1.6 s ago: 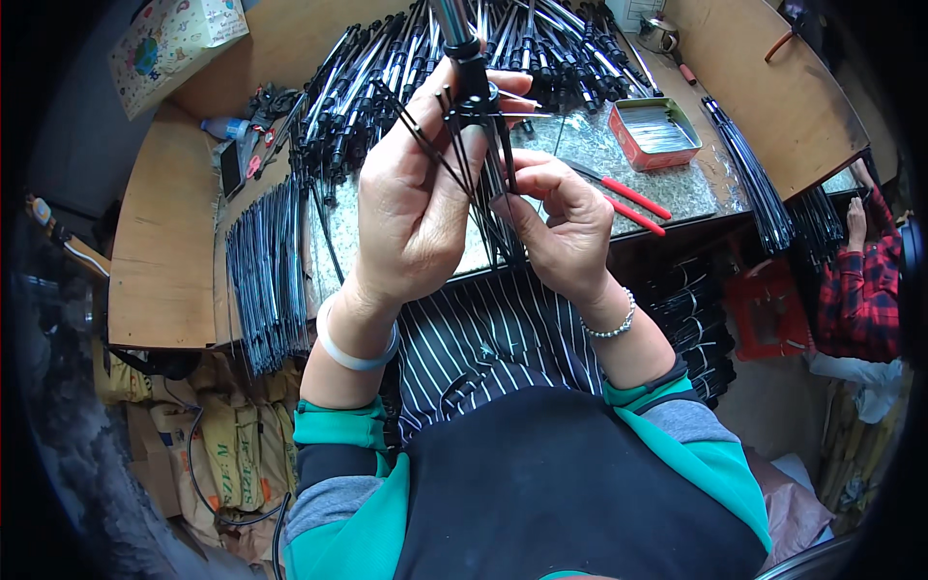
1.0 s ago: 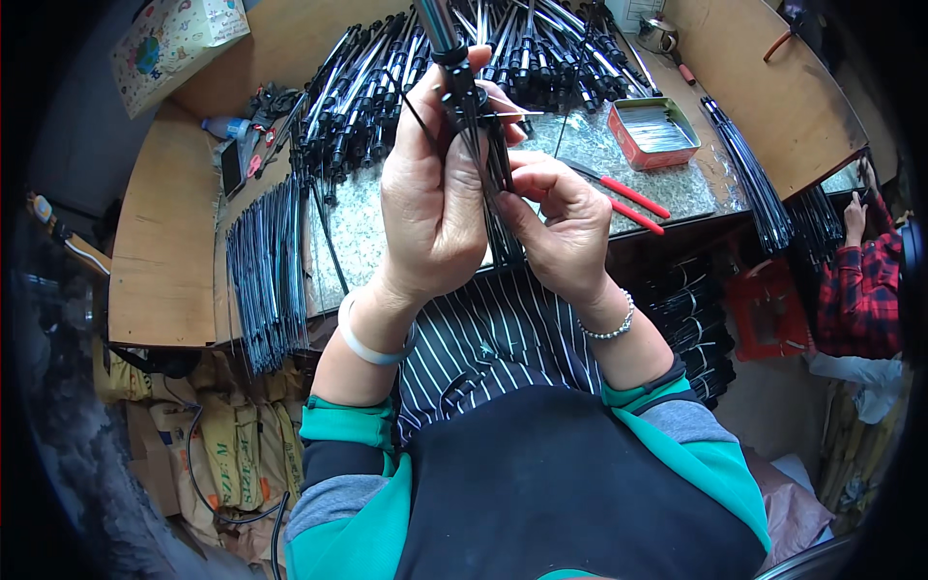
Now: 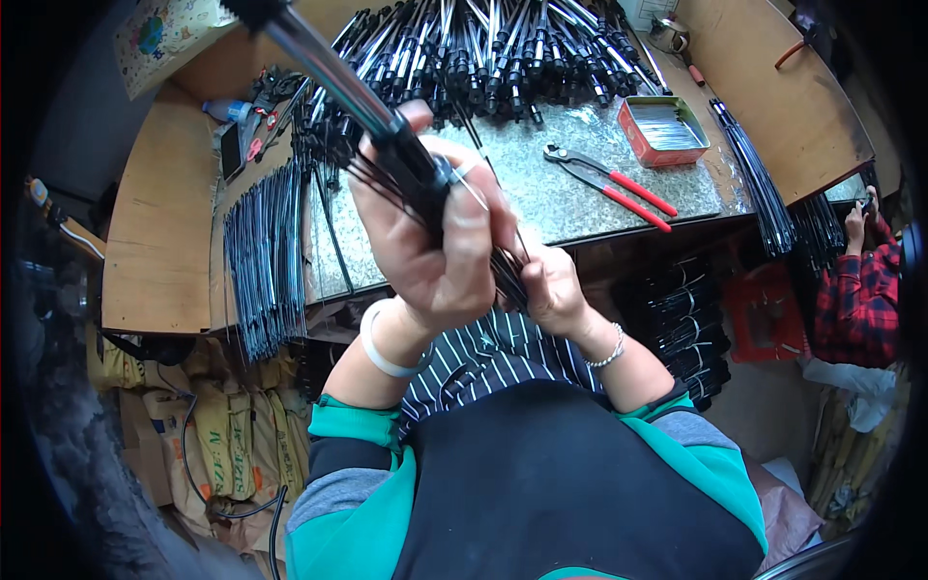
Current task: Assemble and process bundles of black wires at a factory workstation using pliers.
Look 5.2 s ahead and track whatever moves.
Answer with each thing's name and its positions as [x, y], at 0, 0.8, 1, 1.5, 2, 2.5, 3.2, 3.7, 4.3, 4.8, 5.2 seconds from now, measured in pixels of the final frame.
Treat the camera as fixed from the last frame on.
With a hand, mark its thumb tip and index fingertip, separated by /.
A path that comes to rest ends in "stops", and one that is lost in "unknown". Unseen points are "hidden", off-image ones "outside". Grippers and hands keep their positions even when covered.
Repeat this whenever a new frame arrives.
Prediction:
umbrella frame with black ribs: [432, 188] [466, 288] [471, 297] [423, 254] [427, 230] [421, 255] [422, 254] [435, 249] [401, 221] [710, 155] [740, 162]
red-handled pliers: [606, 183] [606, 183] [606, 183] [602, 178] [545, 238] [524, 299] [523, 297] [530, 275] [582, 171] stops
left hand: [480, 197]/[424, 103] [510, 291]/[510, 245] [493, 283]/[505, 244] [461, 231]/[474, 199] [459, 215]/[464, 192] [463, 243]/[469, 208] [466, 244]/[478, 214] [470, 235]/[486, 213] [427, 206]/[439, 149] [407, 272]/[436, 160] [389, 435]/[550, 257]
right hand: [524, 269]/[492, 264] [494, 300]/[496, 265] [507, 277]/[515, 308] [622, 213]/[626, 203] [596, 267]/[588, 232] [566, 351]/[560, 307] [562, 351]/[541, 311] [563, 303]/[542, 265] [600, 202]/[607, 169] [696, 239]/[721, 209] [744, 221]/[752, 192]

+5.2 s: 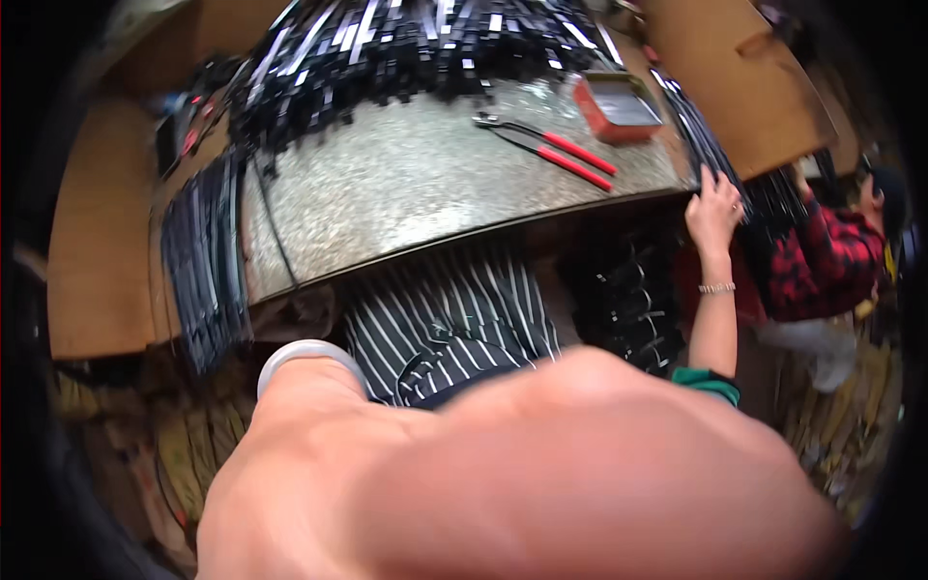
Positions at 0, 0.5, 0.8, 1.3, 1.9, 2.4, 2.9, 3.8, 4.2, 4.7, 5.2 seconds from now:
single black umbrella rib: [273, 225] [273, 225] [273, 225] [275, 226] [322, 171] [303, 190] [373, 156] [457, 95] [522, 82] [590, 108] [549, 125]
bundle of black umbrella ribs: hidden hidden hidden hidden hidden hidden hidden [161, 203] [94, 249] [348, 189] [385, 229]
left hand: [407, 475]/[605, 215] [347, 568]/[470, 491] [287, 282]/[293, 230] [307, 272]/[310, 290] [304, 269]/[231, 238] [275, 160]/[211, 126] [254, 168]/[195, 121] [175, 222]/[164, 223] [97, 184]/[109, 176] [363, 160]/[386, 155] [292, 157]/[313, 142]
right hand: [702, 198]/[711, 171] [718, 187]/[730, 172] [717, 176]/[732, 163] [423, 219]/[415, 171] [403, 241]/[377, 238] [434, 280]/[400, 277] [484, 220]/[443, 234] [538, 174]/[496, 173] [564, 162]/[525, 150] [622, 192]/[581, 174] [593, 202]/[557, 170]

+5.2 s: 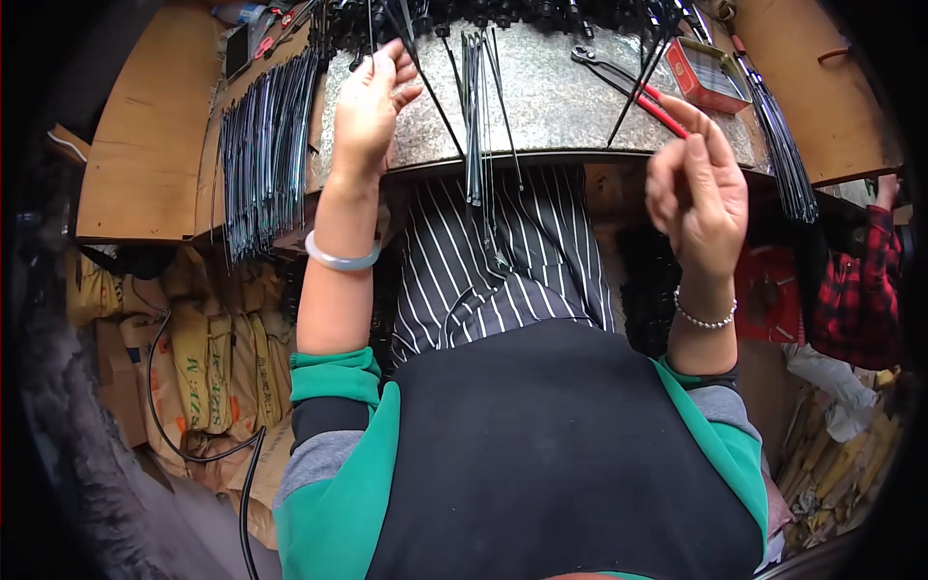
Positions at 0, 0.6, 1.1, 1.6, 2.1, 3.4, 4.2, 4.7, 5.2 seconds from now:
bundle of black umbrella ribs: [476, 116] [476, 116] [476, 116] [476, 116] [573, 79] [600, 75] [626, 52] [620, 78] [568, 77]
left hand: [382, 52]/[404, 45] [498, 83]/[495, 75] [504, 282]/[508, 306] [498, 241]/[517, 252] [559, 263]/[555, 291] outside outside outside [593, 9]/outside
right hand: [694, 132]/[660, 99] [600, 92]/[560, 69] [627, 110]/[591, 87] [658, 102]/[614, 84] [617, 115]/[593, 103] [628, 123]/[612, 126] [651, 112]/[634, 116] [652, 115]/[632, 120] [639, 165]/[587, 139]

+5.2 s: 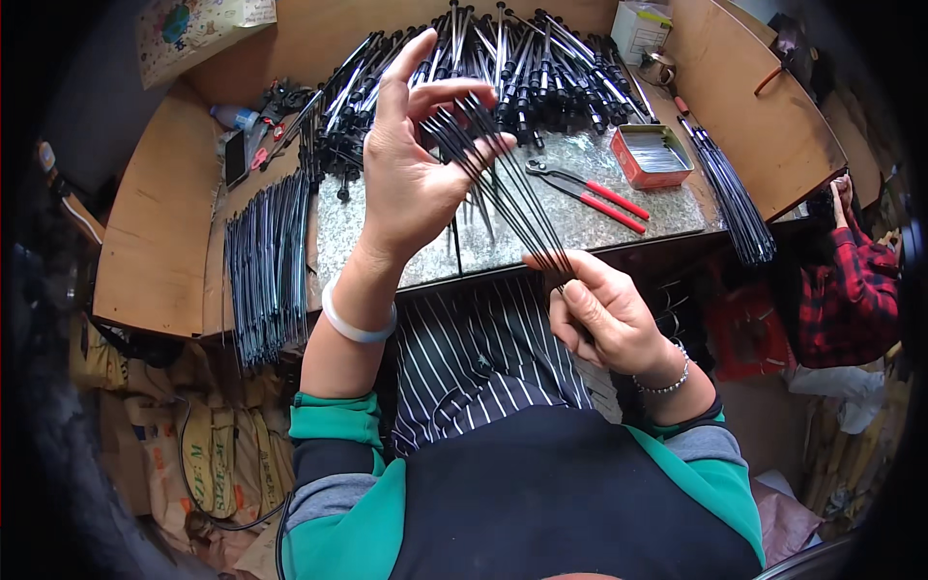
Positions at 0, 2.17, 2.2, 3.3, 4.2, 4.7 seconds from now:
bundle of black umbrella ribs: [515, 203] [503, 220] [503, 220] [500, 222] stops
left hand: [519, 156]/[445, 38] [508, 224]/[520, 197] [509, 228]/[520, 201] [509, 244]/[541, 234] [506, 246]/[539, 238] [522, 252]/[539, 242]
right hand: [568, 282]/[528, 265] [502, 227]/[488, 208] [501, 227]/[486, 210] [647, 150]/[648, 142] [539, 239]/[536, 223] [536, 242]/[525, 227]

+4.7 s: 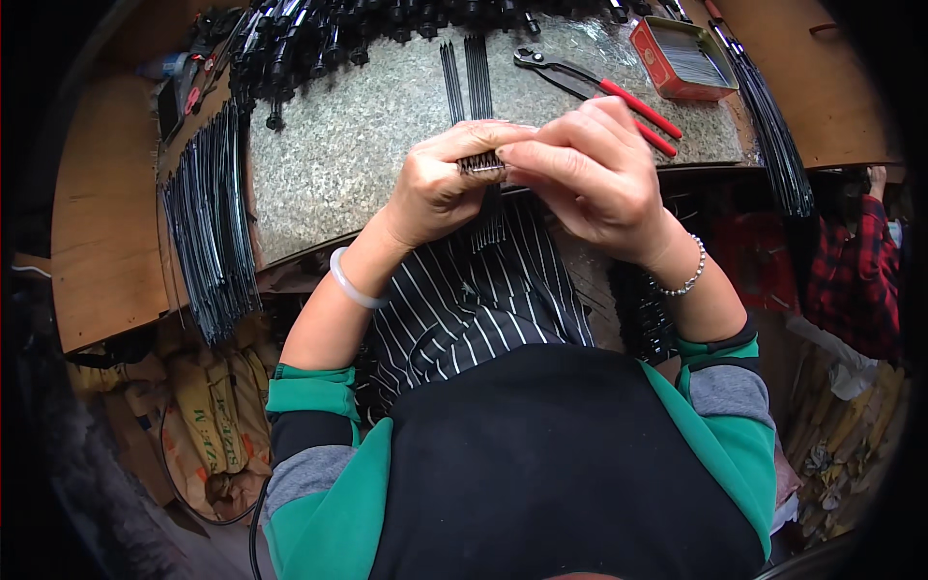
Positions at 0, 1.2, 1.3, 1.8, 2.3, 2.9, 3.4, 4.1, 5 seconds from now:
bundle of black umbrella ribs: [480, 157] [481, 173] [476, 184] [477, 219] [424, 291] [421, 288] [426, 300] [381, 269] [586, 163]
thin silver wire: [490, 164] [546, 244] [547, 256] [537, 307] [361, 417] [351, 415] [349, 421] hidden hidden
thin silver wire: hidden hidden hidden hidden [517, 171] [506, 168] [494, 180] hidden [569, 83]
left hand: [511, 177]/[536, 167] [501, 278]/[516, 156] [482, 313]/[523, 164] [496, 268]/[531, 214] [442, 370]/[457, 298] [428, 362]/[443, 293] [427, 388]/[448, 312] [476, 379]/[498, 265] outside
right hand: [531, 171]/[514, 152] [683, 62]/[683, 52] [694, 64]/[694, 56] [689, 59]/[693, 57] [558, 180]/[553, 168] [547, 192]/[535, 173] [534, 196]/[519, 180] [506, 305]/[480, 198] [566, 205]/[534, 193]

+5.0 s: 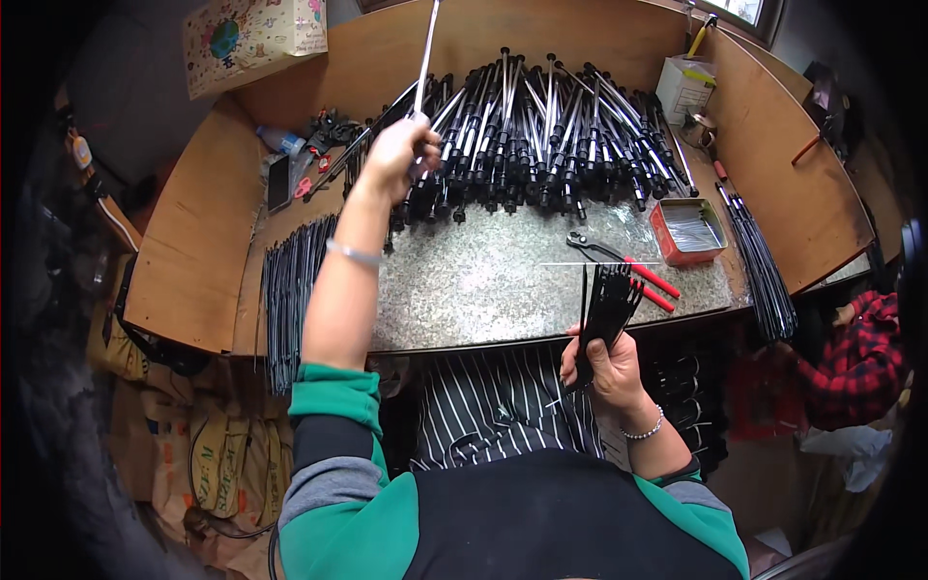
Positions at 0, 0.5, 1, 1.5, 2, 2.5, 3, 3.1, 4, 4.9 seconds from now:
bundle of black umbrella ribs: [603, 316] [579, 325] [574, 332] [547, 319] [540, 330] [541, 322] [549, 321] [554, 322] [541, 324] [550, 332]
thin silver wire: [597, 262] [578, 269] [561, 273] [534, 254] [542, 275] [555, 260] [570, 266] [571, 272] [557, 267] hidden
umbrella shaft with black cap: [420, 109] [462, 315] [494, 336] [502, 336] [514, 329] [525, 332] [531, 322] [533, 323] [523, 329] [532, 329]
left hand: [422, 121]/[431, 130] [452, 253]/[461, 208] [479, 284]/[488, 228] [494, 290]/[487, 236] [495, 284]/[510, 247] [495, 264]/[536, 244] [530, 276]/[523, 241] [536, 279]/[528, 243] [506, 285]/[510, 251] [533, 290]/[535, 252]
right hand: [588, 343]/[568, 335] [565, 353]/[546, 346] [557, 365]/[537, 355] [536, 351]/[519, 347] [530, 348]/[514, 322] [534, 336]/[515, 319] [534, 330]/[542, 306] [541, 331]/[543, 307] [539, 327]/[535, 316] [534, 342]/[563, 301]

